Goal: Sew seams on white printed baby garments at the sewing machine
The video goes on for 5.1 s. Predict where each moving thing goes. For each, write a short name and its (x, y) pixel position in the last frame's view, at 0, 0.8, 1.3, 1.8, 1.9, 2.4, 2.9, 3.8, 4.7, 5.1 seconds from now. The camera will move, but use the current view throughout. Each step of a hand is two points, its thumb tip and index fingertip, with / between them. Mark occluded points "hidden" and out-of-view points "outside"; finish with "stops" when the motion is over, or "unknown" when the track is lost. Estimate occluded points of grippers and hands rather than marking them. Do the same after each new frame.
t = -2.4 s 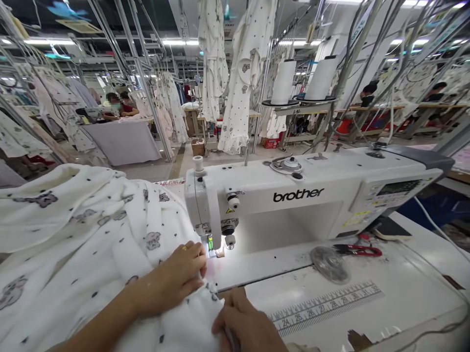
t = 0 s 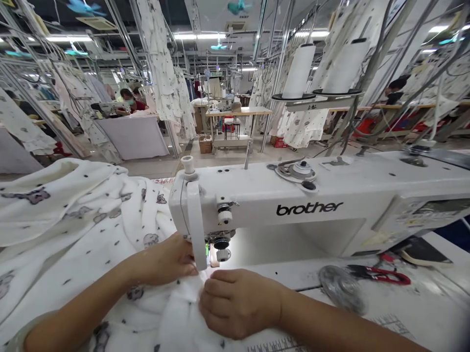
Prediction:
white printed baby garment: (95, 244) (98, 243) (105, 235) (106, 238) (102, 239) (99, 249) (113, 247) (119, 246) (97, 246) (99, 243)
right hand: (207, 312)/(210, 311) (211, 286)/(211, 293) (218, 276)/(218, 286) (208, 339)/(212, 326) (205, 335)/(211, 329) (211, 309)/(217, 320) (215, 279)/(216, 280) (212, 283)/(211, 276) (212, 281)/(208, 276) (217, 289)/(221, 282)

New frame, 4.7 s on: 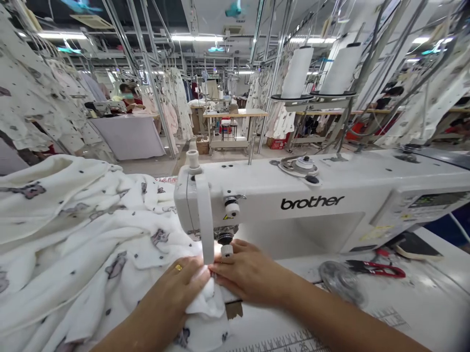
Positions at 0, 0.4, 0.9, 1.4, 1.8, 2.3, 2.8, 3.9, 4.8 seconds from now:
white printed baby garment: (95, 244) (98, 241) (103, 239) (90, 244) (93, 242) (95, 243) (99, 240) (84, 242) (83, 243)
left hand: (187, 286)/(213, 277) (182, 275)/(210, 266) (188, 286)/(214, 270) (194, 282)/(211, 280) (202, 285)/(212, 283) (204, 287)/(214, 284) (200, 287)/(215, 279) (194, 266)/(211, 258) (193, 266)/(206, 259)
right hand: (215, 279)/(209, 274) (219, 286)/(223, 280) (216, 336)/(222, 318) (215, 322)/(220, 312) (220, 313)/(223, 306) (222, 312)/(219, 304) (219, 292)/(222, 289) (214, 275)/(218, 273) (217, 258)/(208, 256)

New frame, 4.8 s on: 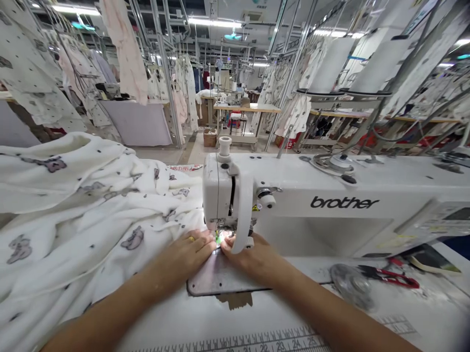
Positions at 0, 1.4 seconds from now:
white printed baby garment: (103, 220) (113, 215)
right hand: (229, 249)/(219, 246) (232, 254)/(231, 258)

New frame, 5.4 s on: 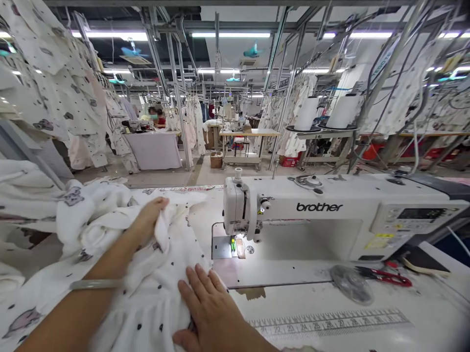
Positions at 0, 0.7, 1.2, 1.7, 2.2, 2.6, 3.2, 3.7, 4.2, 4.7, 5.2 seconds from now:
white printed baby garment: (114, 259) (124, 260) (128, 258) (134, 250) (129, 256) (125, 255) (122, 254) (126, 255) stops
right hand: (172, 339)/(179, 284) (209, 317)/(216, 272) (219, 327)/(216, 317) unknown

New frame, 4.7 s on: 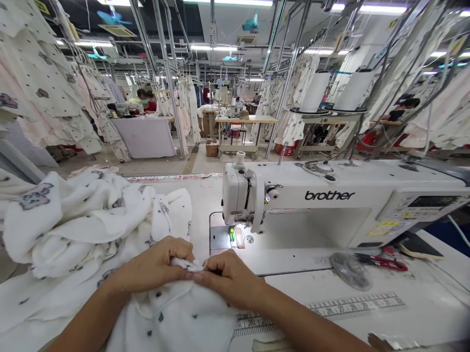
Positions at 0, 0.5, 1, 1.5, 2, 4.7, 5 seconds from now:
white printed baby garment: (110, 254) (111, 254) (132, 245) (150, 239) (155, 244) (158, 235) (157, 233)
left hand: (196, 276)/(191, 279) (225, 320)/(221, 309) (238, 305)/(234, 302) (232, 280)/(231, 279) (221, 243)/(225, 247) (180, 224)/(192, 221) (229, 271)/(244, 254)
right hand: (193, 281)/(220, 287) (228, 346)/(249, 335) (241, 311)/(232, 307) (244, 307)/(236, 293) (242, 277)/(246, 282) (241, 305)/(239, 275) (239, 325)/(243, 288)

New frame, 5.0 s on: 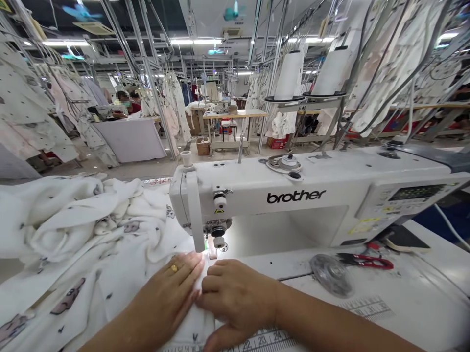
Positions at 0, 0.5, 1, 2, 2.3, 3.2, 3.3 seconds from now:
white printed baby garment: (95, 256) (101, 255) (107, 252) (100, 251) stops
left hand: (193, 290)/(211, 267) (196, 290)/(203, 270) (185, 263)/(187, 276) (172, 279)/(205, 258) (171, 273)/(204, 256) (195, 277)/(207, 275) (195, 277)/(207, 277)
right hand: outside/(208, 308) (209, 266)/(209, 273) (211, 271)/(208, 270) (211, 265)/(212, 261) (211, 264)/(212, 257) (216, 278)/(221, 275) (215, 282)/(223, 277)

